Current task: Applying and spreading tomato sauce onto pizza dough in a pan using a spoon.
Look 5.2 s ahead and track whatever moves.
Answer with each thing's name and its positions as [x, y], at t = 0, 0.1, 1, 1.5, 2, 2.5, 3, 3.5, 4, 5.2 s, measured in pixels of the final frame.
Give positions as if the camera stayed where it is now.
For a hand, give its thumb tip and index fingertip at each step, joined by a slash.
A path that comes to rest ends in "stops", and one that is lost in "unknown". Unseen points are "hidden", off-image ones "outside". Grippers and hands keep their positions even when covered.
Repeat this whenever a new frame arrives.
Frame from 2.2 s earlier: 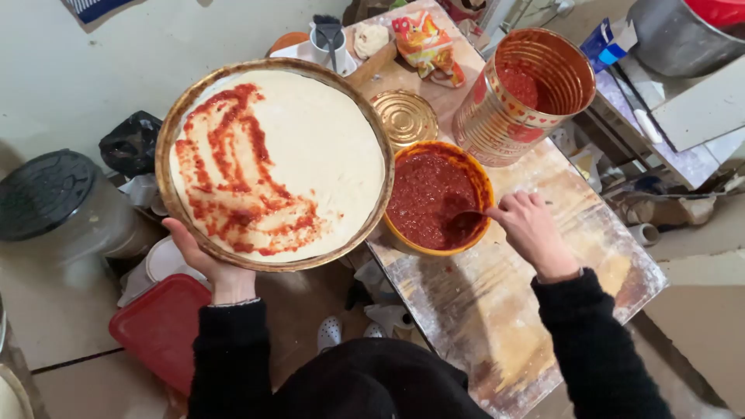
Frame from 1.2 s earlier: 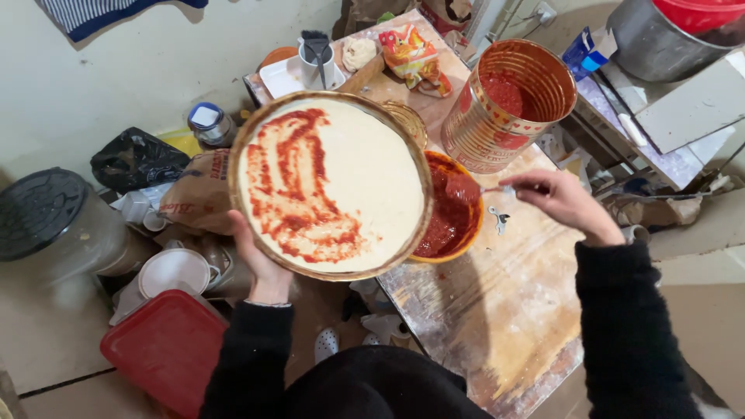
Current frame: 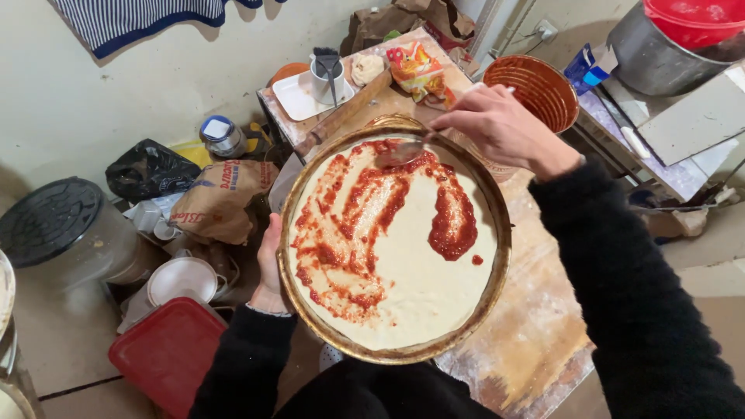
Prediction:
brown-rimmed round pan of pizza dough: [393, 243] [390, 239] [364, 199] [342, 186] [346, 193] [357, 204] [374, 216] [383, 216] [383, 214] [394, 227]
metal spoon: [428, 140] [447, 144] [453, 177] [418, 257] [389, 246] [438, 229] [432, 168] [429, 157] [432, 173] [465, 270]
left hand: [271, 215]/[324, 204] [265, 214]/[319, 199] [246, 225]/[281, 189] [242, 228]/[270, 190] [241, 229]/[269, 192] [243, 224]/[280, 190] [259, 220]/[296, 194] [268, 210]/[310, 188] [269, 199]/[312, 180] [281, 199]/[327, 187]
right hand: [455, 128]/[436, 128] [478, 132]/[458, 133] [486, 196]/[469, 172] [446, 273]/[430, 256] [433, 266]/[403, 240] [468, 220]/[445, 210] [468, 175]/[448, 155] [460, 178]/[435, 160] [471, 195]/[439, 181] [495, 251]/[464, 250]

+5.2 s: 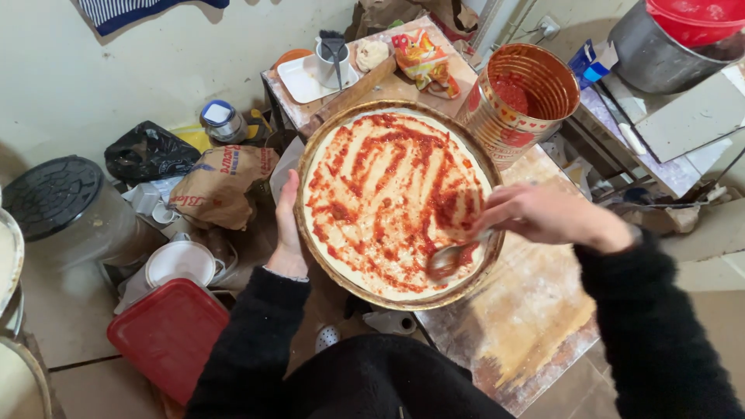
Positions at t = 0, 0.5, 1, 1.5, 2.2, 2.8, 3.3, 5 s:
brown-rimmed round pan of pizza dough: [399, 205] [404, 206] [415, 215] [396, 206] [438, 202] [626, 359] outside hidden
metal spoon: [468, 247] [449, 225] [388, 217] [472, 169] [531, 232] outside outside hidden
left hand: [290, 173]/[334, 164] [295, 175]/[339, 165] [316, 178]/[356, 171] [295, 192]/[331, 177] [338, 187]/[372, 174] [538, 285]/[562, 290] outside unknown
right hand: [498, 228]/[468, 227] [497, 225]/[457, 216] [437, 212]/[393, 217] [492, 184]/[484, 167] [548, 265]/[538, 240] outside outside unknown

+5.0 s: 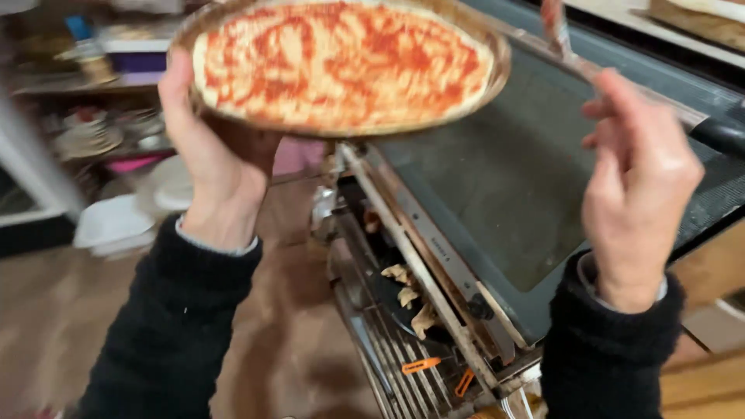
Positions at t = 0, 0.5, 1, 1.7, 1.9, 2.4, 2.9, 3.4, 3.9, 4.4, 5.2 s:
metal spoon: [570, 56] [597, 53] [622, 50] outside outside hidden hidden hidden hidden hidden hidden
right hand: [609, 135]/[602, 82] [669, 72]/[654, 45] [628, 86]/[628, 51] outside outside unknown

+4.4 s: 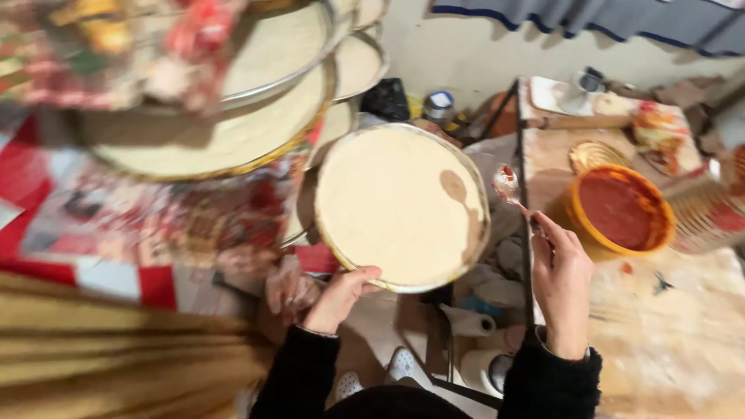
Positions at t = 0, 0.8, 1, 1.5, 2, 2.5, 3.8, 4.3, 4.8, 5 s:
metal spoon: [521, 207] [669, 225] [660, 227] [637, 229] [677, 197] [659, 136] [621, 130] [614, 127] [654, 135] [641, 163]
silver-rimmed round pan of pizza dough: [402, 207] [555, 137] [565, 110] [583, 94] [599, 122] [625, 145] [639, 145] [644, 150] [645, 139] [642, 139]
left hand: [373, 269]/[378, 254] [475, 140]/[482, 136] [484, 109]/[496, 111] [505, 86]/[519, 93] [531, 102]/[543, 111] [543, 114]/[562, 129] [560, 106]/[582, 124] [572, 102]/[595, 121] [583, 79]/[606, 104] [581, 78]/[605, 102]
right hand: [539, 235]/[540, 214] [676, 244]/[676, 229] [664, 244]/[665, 235] [644, 243]/[644, 234] [692, 218]/[692, 203] [692, 159]/[680, 135] [654, 147]/[646, 126] [646, 143]/[636, 123] [687, 152]/[676, 133] [667, 168]/[649, 154]

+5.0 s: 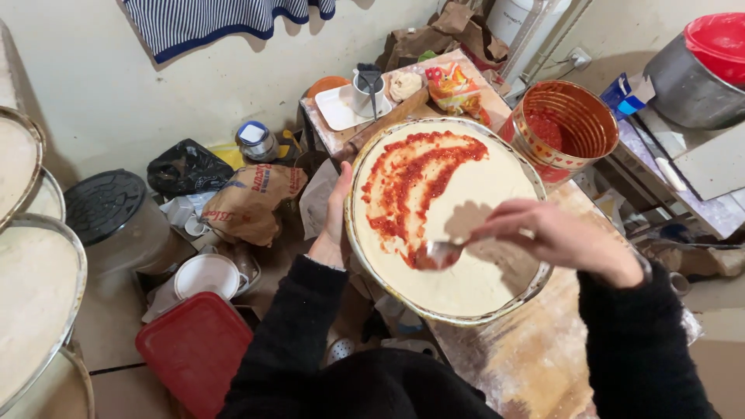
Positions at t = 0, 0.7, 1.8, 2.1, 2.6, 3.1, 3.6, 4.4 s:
metal spoon: [463, 244] [424, 207] [460, 265] [431, 185] [483, 169] [454, 267] [464, 218] [484, 241]
silver-rimmed round pan of pizza dough: [448, 220] [459, 234] [439, 223] [450, 233] [449, 236] [446, 222] [436, 216] [360, 181]
left hand: [345, 162]/[390, 162] [362, 162]/[408, 167] [331, 176]/[379, 171] [357, 184]/[397, 181] [352, 182]/[394, 180] [349, 164]/[394, 165] [335, 163]/[382, 163] [262, 191]/[293, 167]
right hand: [490, 239]/[465, 228] [469, 221]/[436, 212] [487, 264]/[461, 252] [475, 196]/[442, 181] [510, 186]/[493, 172] [491, 264]/[456, 257] [497, 235]/[478, 212] [500, 247]/[487, 237]

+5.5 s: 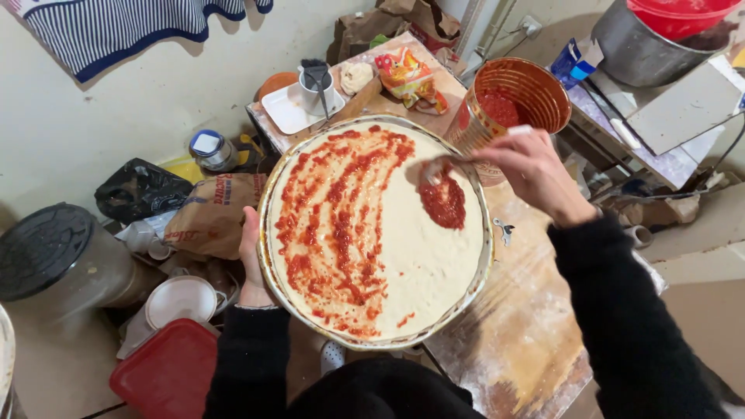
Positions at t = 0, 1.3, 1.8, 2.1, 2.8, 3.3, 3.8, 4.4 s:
metal spoon: [459, 161] [449, 160] [438, 248] [454, 168] [438, 172] [429, 198] [439, 269] [473, 255]
silver-rimmed round pan of pizza dough: [375, 232] [363, 203] [351, 196] [367, 209] [379, 229] [379, 225] [375, 225] [373, 220]
left hand: [244, 207]/[298, 186] [238, 210]/[283, 178] [228, 213]/[271, 178] [241, 213]/[289, 182] [251, 208]/[307, 186] [253, 202]/[310, 183] stops
right hand: [497, 164]/[475, 158] [493, 178]/[468, 157] [473, 261]/[448, 246] [489, 192]/[471, 168] [473, 183]/[455, 163] [464, 217]/[442, 205] [478, 266]/[440, 259] [504, 270]/[476, 256]

